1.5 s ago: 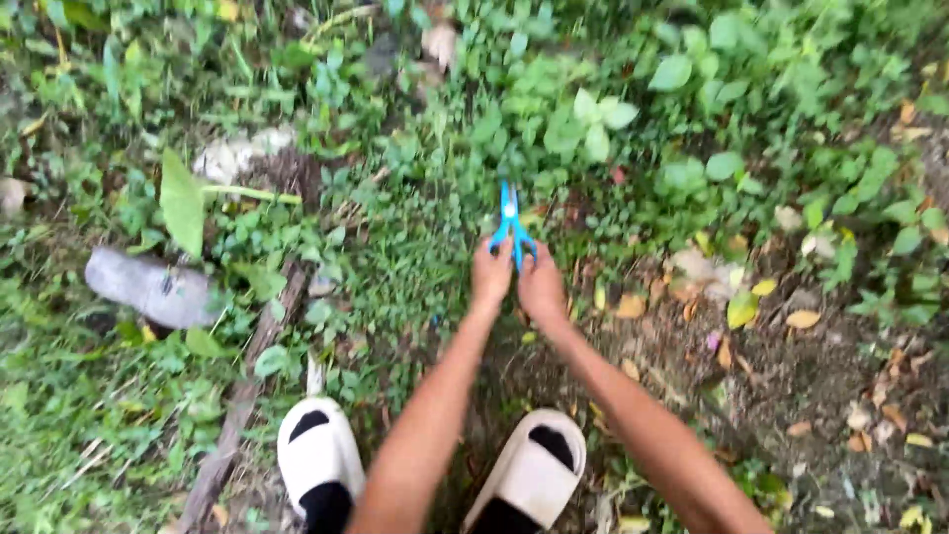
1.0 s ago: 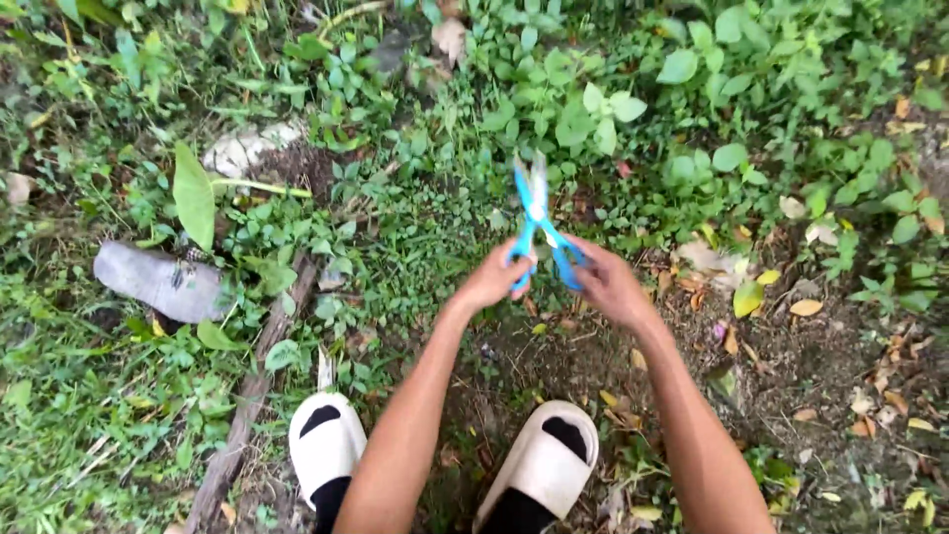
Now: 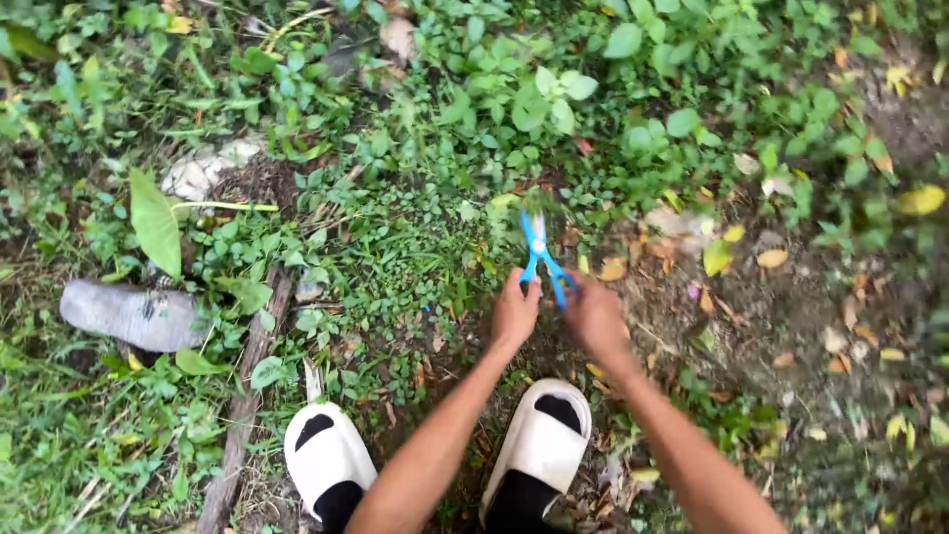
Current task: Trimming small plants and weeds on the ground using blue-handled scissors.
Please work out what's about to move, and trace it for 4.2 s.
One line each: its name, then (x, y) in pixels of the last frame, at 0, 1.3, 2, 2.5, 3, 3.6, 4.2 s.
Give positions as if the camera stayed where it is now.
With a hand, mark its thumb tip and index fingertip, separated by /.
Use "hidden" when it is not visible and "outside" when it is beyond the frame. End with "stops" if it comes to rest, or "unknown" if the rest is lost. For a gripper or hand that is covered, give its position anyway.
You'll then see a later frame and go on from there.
blue-handled scissors: (538, 249) (725, 286) outside (822, 215) (916, 229) (856, 216) (834, 242)
left hand: (541, 281)/(534, 284) (690, 302)/(683, 297) outside (769, 209)/(751, 211) (888, 258)/(866, 253) (828, 244)/(814, 246) (795, 263)/(784, 265)
right hand: (577, 285)/(569, 275) (773, 351)/(768, 347) outside (848, 269)/(827, 268) (914, 269)/(921, 251) (858, 273)/(864, 255) (860, 281)/(854, 269)

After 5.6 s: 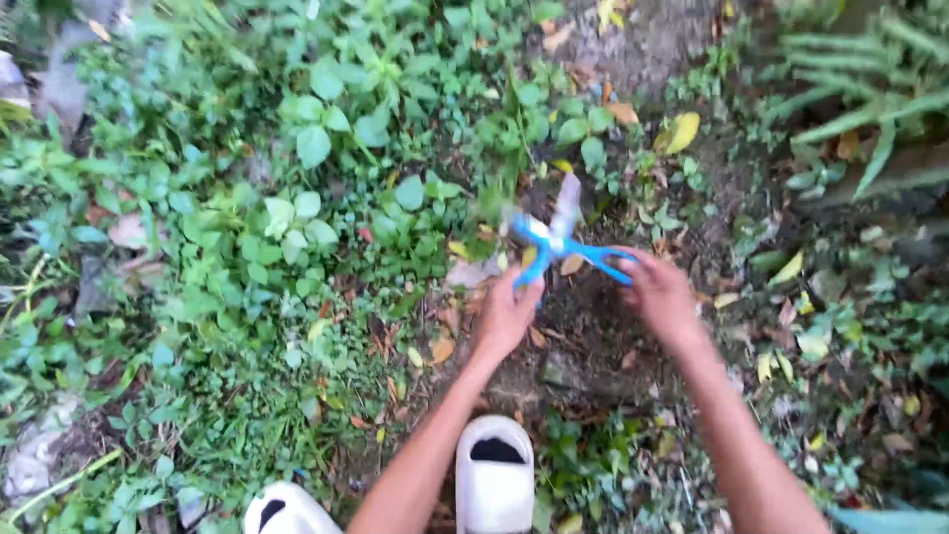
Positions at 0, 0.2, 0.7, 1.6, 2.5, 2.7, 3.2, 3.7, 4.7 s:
blue-handled scissors: (556, 246) (537, 254) (502, 250) (522, 299) (469, 162) (517, 214) (550, 181) (539, 187) (476, 184)
left hand: (540, 281)/(535, 284) (522, 291)/(521, 289) (496, 284)/(498, 287) (499, 330)/(498, 339) (473, 201)/(479, 208) (492, 244)/(494, 252) (550, 209)/(552, 220) (520, 222)/(523, 228) (489, 222)/(488, 223)
right hand: (624, 270)/(613, 256) (612, 258)/(599, 248) (548, 295)/(536, 269) (573, 316)/(551, 304) (503, 210)/(496, 180) (578, 224)/(556, 214) (576, 210)/(576, 194) (596, 192)/(583, 189) (533, 222)/(523, 209)

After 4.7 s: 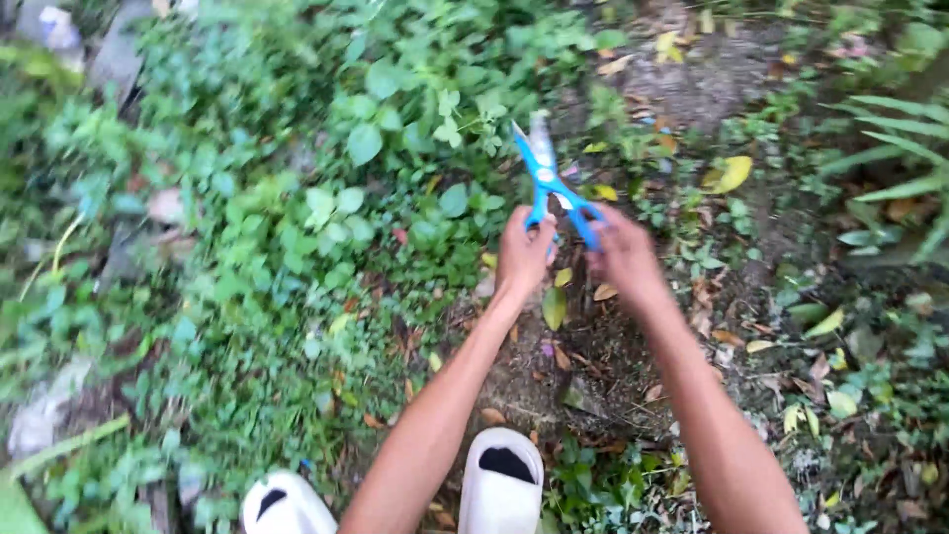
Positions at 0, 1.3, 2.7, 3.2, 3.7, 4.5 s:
blue-handled scissors: (546, 179) (463, 277) (416, 306) (375, 342) (423, 285) (414, 261)
left hand: (552, 218)/(549, 219) (475, 306)/(479, 313) (431, 333)/(435, 344) (370, 382)/(370, 386) (419, 310)/(425, 322) (413, 289)/(418, 295)
right hand: (596, 225)/(586, 211) (514, 315)/(509, 302) (467, 335)/(463, 335) (426, 324)/(420, 315) (480, 296)/(467, 281) (462, 248)/(462, 242)

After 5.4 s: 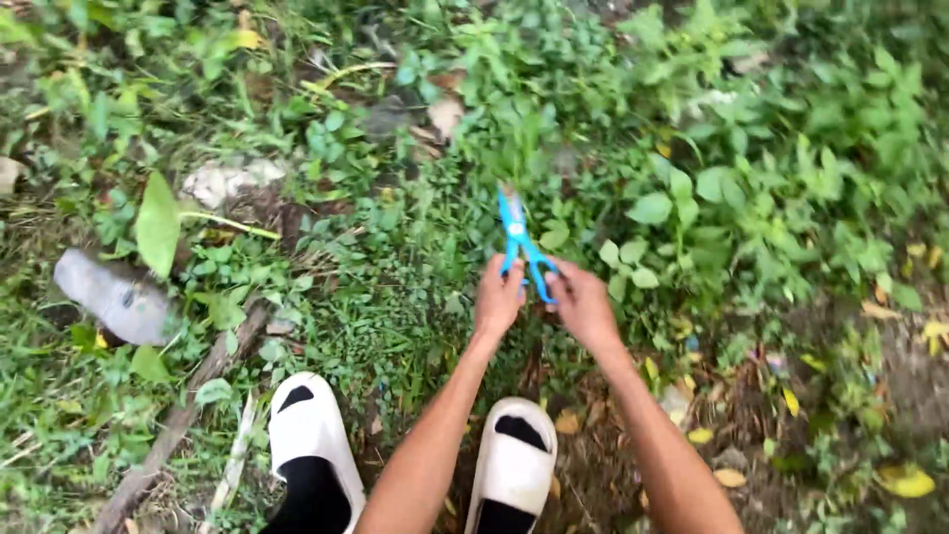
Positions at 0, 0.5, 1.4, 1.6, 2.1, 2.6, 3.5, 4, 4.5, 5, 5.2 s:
blue-handled scissors: (516, 234) (569, 285) (509, 284) (481, 253) (460, 278) (476, 295) (473, 277) (416, 246) (420, 294) (419, 289) (449, 317)
left hand: (520, 262)/(518, 269) (549, 309)/(546, 317) (491, 309)/(490, 317) (484, 274)/(485, 279) (465, 303)/(465, 306) (460, 325)/(462, 330) (465, 306)/(465, 315) (425, 262)/(434, 271) (423, 325)/(428, 333) (423, 318)/(428, 326) (438, 349)/(442, 351)
right hand: (550, 278)/(545, 258) (625, 301)/(614, 289) (559, 298)/(549, 295) (509, 290)/(504, 275) (502, 317)/(494, 302) (527, 304)/(515, 301) (531, 275)/(519, 266) (465, 251)/(461, 240) (467, 276)/(455, 272) (460, 319)/(455, 311) (500, 318)/(484, 307)

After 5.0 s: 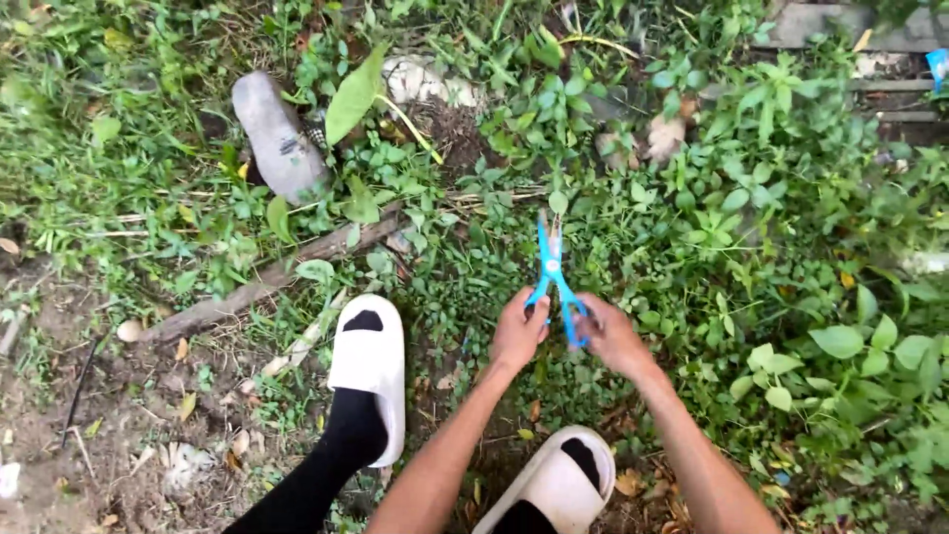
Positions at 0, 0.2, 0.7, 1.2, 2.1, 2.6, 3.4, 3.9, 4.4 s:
blue-handled scissors: (552, 270) (565, 309) (663, 332) (700, 325) (728, 377) (760, 322) (796, 359) (805, 351) (803, 339)
left hand: (547, 300)/(546, 310) (540, 334)/(540, 338) (633, 337)/(619, 352) (668, 328)/(657, 340) (695, 370)/(680, 377) (727, 338)/(717, 346) (755, 354)/(745, 360) (755, 341)/(737, 345) (754, 337)/(749, 336)
right hand: (578, 317)/(573, 306) (620, 335)/(605, 315) (701, 368)/(692, 363) (734, 357)/(722, 364) (757, 430)/(744, 407) (758, 384)/(769, 357) (810, 417)/(818, 390) (842, 415)/(830, 388) (852, 399)/(841, 373)

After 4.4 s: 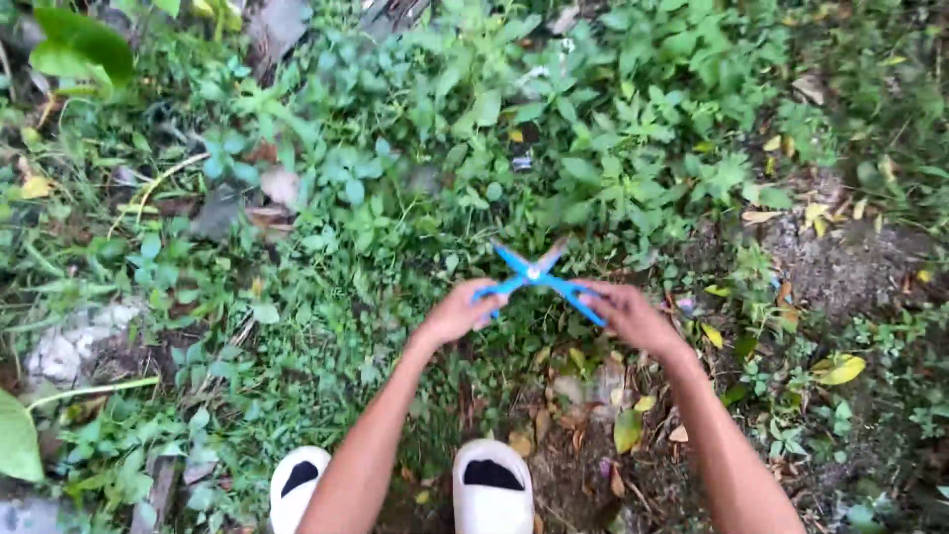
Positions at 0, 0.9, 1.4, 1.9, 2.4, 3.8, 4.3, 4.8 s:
blue-handled scissors: (532, 276) (593, 207) (587, 242) (546, 263) (575, 287) (616, 159) (610, 151) (605, 157)
left hand: (504, 303)/(505, 301) (592, 239)/(584, 240) (556, 268)/(552, 272) (524, 284)/(520, 288) (544, 319)/(541, 321) (588, 186)/(584, 198) (591, 173)/(587, 184) (592, 187)/(591, 193)
right hand: (588, 294)/(573, 277) (627, 260)/(622, 247) (641, 272)/(628, 258) (595, 290)/(586, 266) (634, 311)/(622, 295) (678, 197)/(660, 192) (656, 195)/(647, 177) (635, 202)/(631, 179)

